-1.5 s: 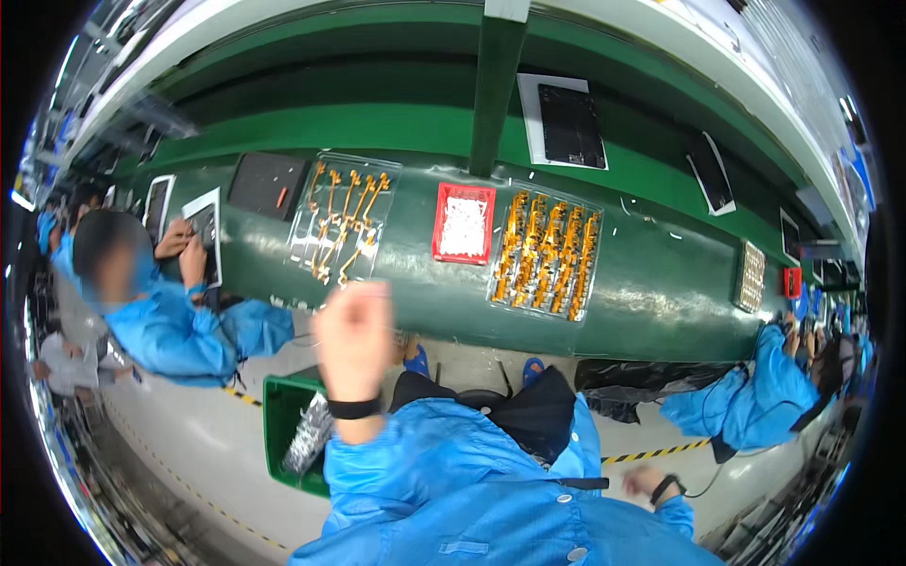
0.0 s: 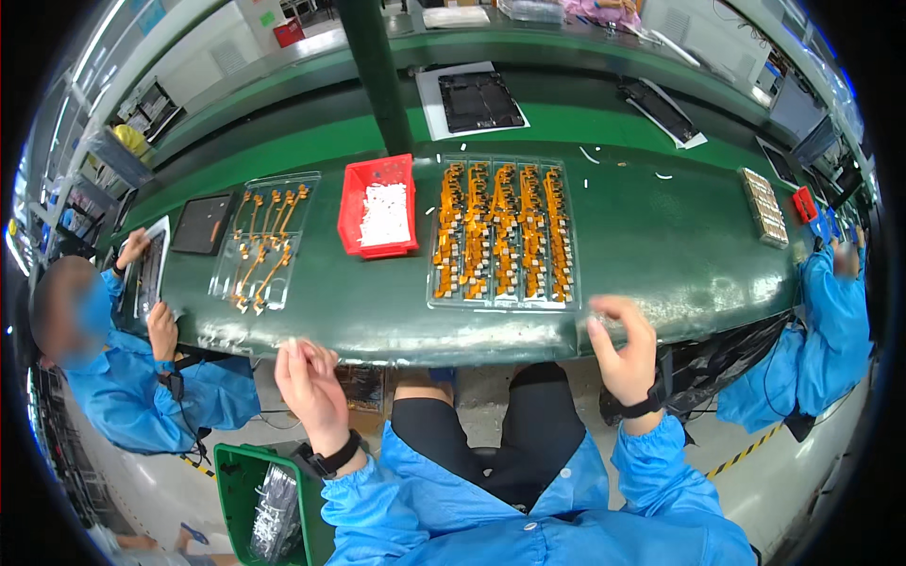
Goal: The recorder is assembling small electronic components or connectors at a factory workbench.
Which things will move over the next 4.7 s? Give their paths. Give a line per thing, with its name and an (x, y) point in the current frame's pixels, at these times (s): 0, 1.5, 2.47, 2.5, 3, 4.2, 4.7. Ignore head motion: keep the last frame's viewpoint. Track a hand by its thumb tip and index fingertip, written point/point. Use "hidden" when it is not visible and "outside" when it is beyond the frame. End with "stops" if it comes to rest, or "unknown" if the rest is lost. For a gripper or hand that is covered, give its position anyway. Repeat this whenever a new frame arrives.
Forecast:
clear plastic tray full of orange flex cables: (504, 232) (535, 265) (541, 316) (539, 316) (533, 316) (508, 297) (501, 290)
left hand: (288, 341)/(309, 359) (491, 324)/(479, 296) (440, 317)/(445, 289) (438, 320)/(442, 293) (439, 367)/(437, 345) (445, 383)/(431, 358) (461, 302)/(459, 283)
right hand: (586, 330)/(594, 303) (552, 375)/(530, 378) (591, 390)/(586, 391) (592, 388)/(589, 389) (626, 338)/(624, 336) (577, 324)/(590, 287) (523, 385)/(573, 319)

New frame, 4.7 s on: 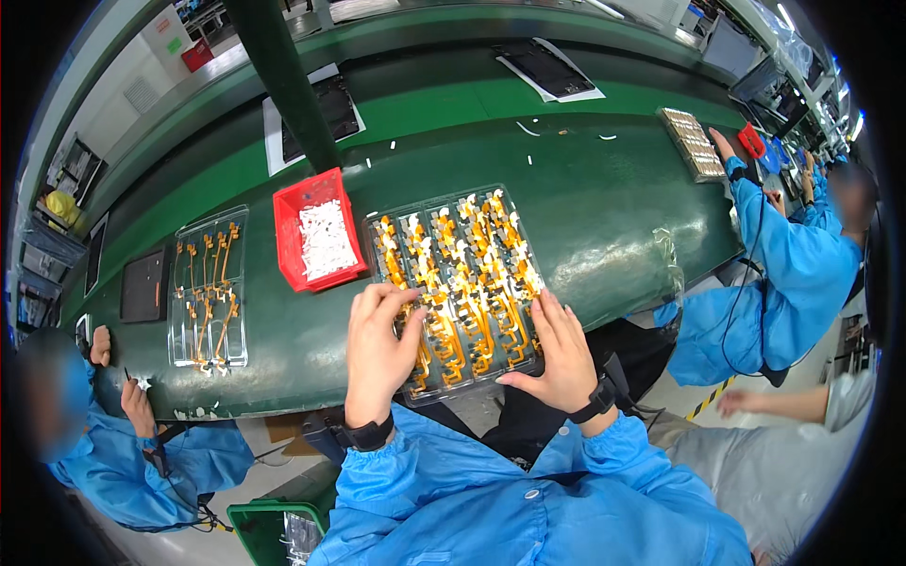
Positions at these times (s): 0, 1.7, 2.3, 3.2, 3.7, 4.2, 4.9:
orange flex cable: hidden (433, 323) hidden hidden hidden hidden (494, 499)
left hand: (420, 314)/(414, 295) (376, 319)/(371, 305) (292, 464)/(290, 453) (487, 507)/(487, 497) (533, 425)/(518, 381) (550, 462)/(544, 473) (508, 487)/(508, 469)
right hand: (503, 381)/(538, 304) (477, 360)/(442, 324) (531, 299)/(531, 284) (537, 266)/(532, 266) (607, 358)/(595, 358) (623, 387)/(596, 390) (535, 469)/(520, 463)

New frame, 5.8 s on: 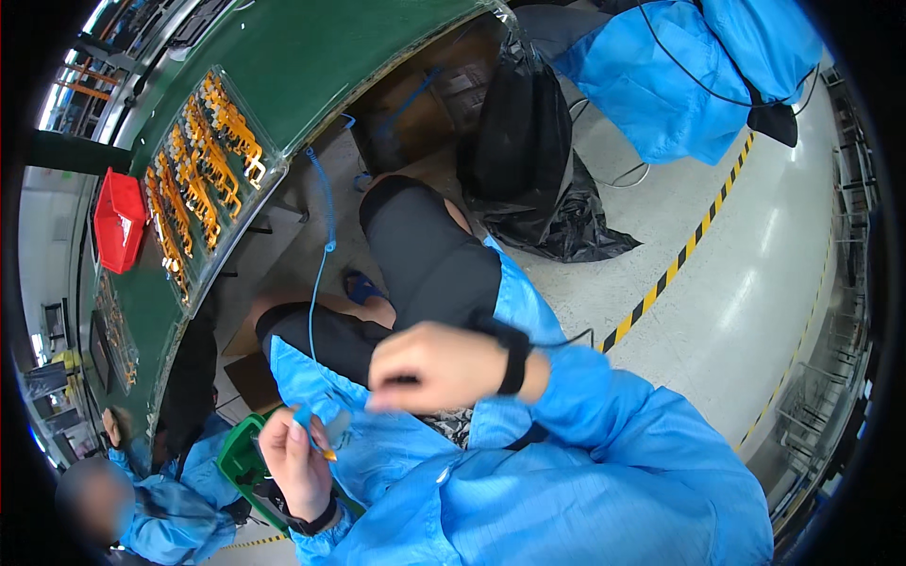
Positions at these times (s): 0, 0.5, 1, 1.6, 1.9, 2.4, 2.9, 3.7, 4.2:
left hand: (292, 425)/(313, 434) (306, 312)/(304, 312) (328, 266)/(326, 258) (386, 296)/(384, 275) (364, 319)/(378, 311) (329, 314)/(350, 283) (341, 358)/(308, 326) (332, 368)/(340, 354) (435, 389)/(435, 387)
right hand: (382, 407)/(385, 393) (401, 98)/(398, 103) (483, 120)/(466, 131) (523, 110)/(478, 116) (378, 407)/(365, 373) (370, 381)/(356, 351) (346, 342)/(324, 323) (335, 327)/(305, 207) (280, 283)/(259, 269)

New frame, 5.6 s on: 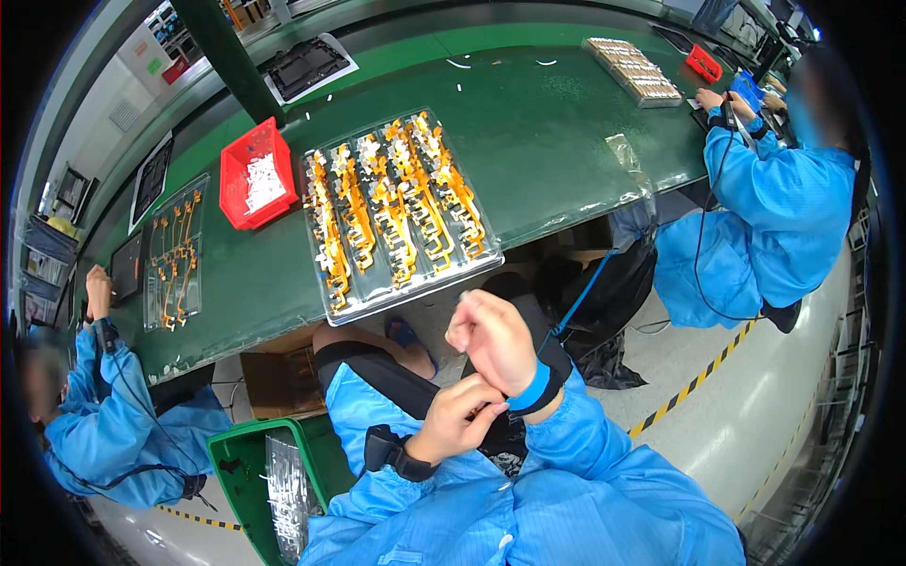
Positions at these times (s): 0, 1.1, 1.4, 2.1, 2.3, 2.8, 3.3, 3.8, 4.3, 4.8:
orange flex cable: hidden (422, 382) (418, 380) (392, 369) (368, 395) (304, 475) (294, 487) (292, 481) (295, 486) (302, 476)
left hand: (508, 409)/(501, 402) (425, 390)/(403, 358) (408, 385)/(398, 367) (378, 394)/(373, 387) (362, 427)/(357, 418) (299, 477)/(286, 475) (295, 492)/(291, 490) (287, 509)/(284, 513) (309, 501)/(290, 503) (310, 487)/(300, 489)
right hand: (482, 292)/(474, 321) (440, 385)/(424, 380) (427, 377)/(415, 376) (413, 361)/(399, 372) (378, 393)/(372, 397) (306, 470)/(309, 470) (291, 489)/(301, 492) (290, 477)/(298, 484) (297, 478)/(305, 488) (302, 472)/(308, 477)

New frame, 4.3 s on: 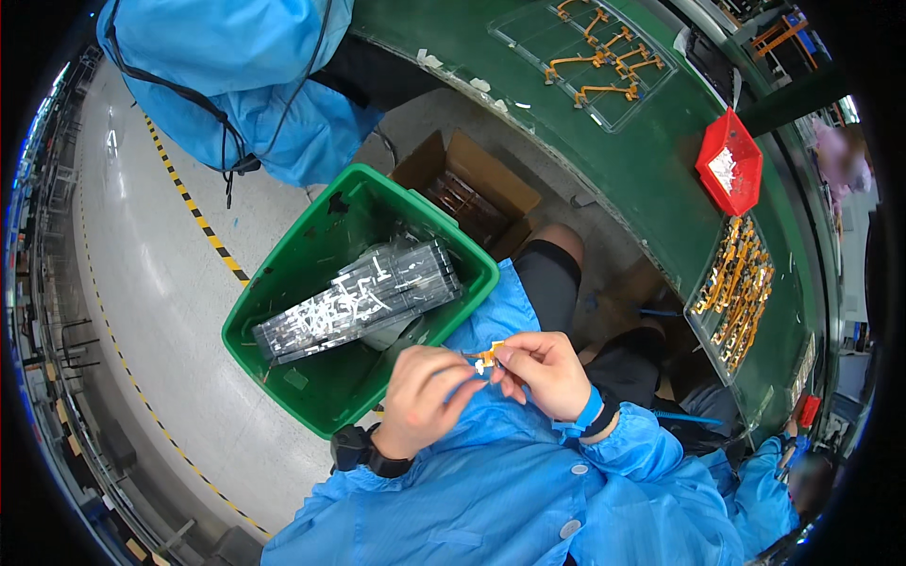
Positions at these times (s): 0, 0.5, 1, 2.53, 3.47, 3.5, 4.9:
orange flex cable: (487, 355) (510, 356) (522, 353) (590, 356) (577, 368) (579, 370) (603, 366)
left hand: (482, 382)/(471, 371) (503, 372)/(499, 368) (415, 332)/(406, 318) (579, 370)/(589, 357) (535, 347)/(547, 345) (538, 353)/(552, 352) (588, 378)/(605, 365)
right hand: (502, 352)/(487, 364) (520, 356)/(505, 359) (542, 350)/(526, 359) (598, 382)/(594, 370) (608, 378)/(592, 375) (609, 378)/(593, 374) (610, 379)/(602, 376)

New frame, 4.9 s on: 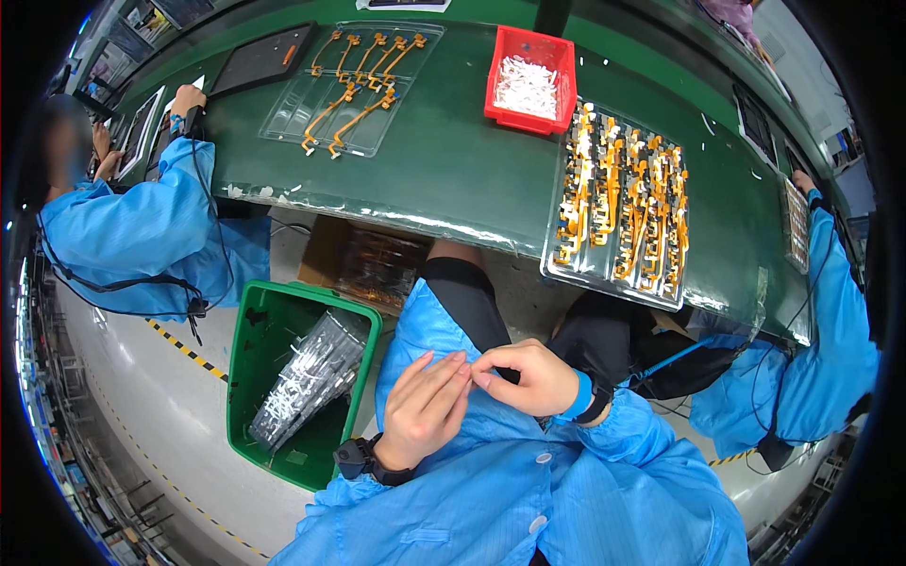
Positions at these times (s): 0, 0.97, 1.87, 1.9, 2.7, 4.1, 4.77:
orange flex cable: (470, 369) (456, 391) (457, 379) (460, 379) (470, 373) (472, 377) (475, 389)
left hand: (462, 385)/(467, 369) (419, 369)/(414, 367) (442, 382)/(448, 371) (445, 382)/(450, 372) (461, 382)/(464, 375) (459, 390)/(461, 375) (468, 395)/(470, 384)
right hand: (482, 380)/(475, 379) (475, 398)/(465, 391) (475, 383)/(465, 379) (477, 384)/(466, 380) (480, 383)/(474, 383) (483, 392)/(477, 384) (492, 403)/(489, 400)

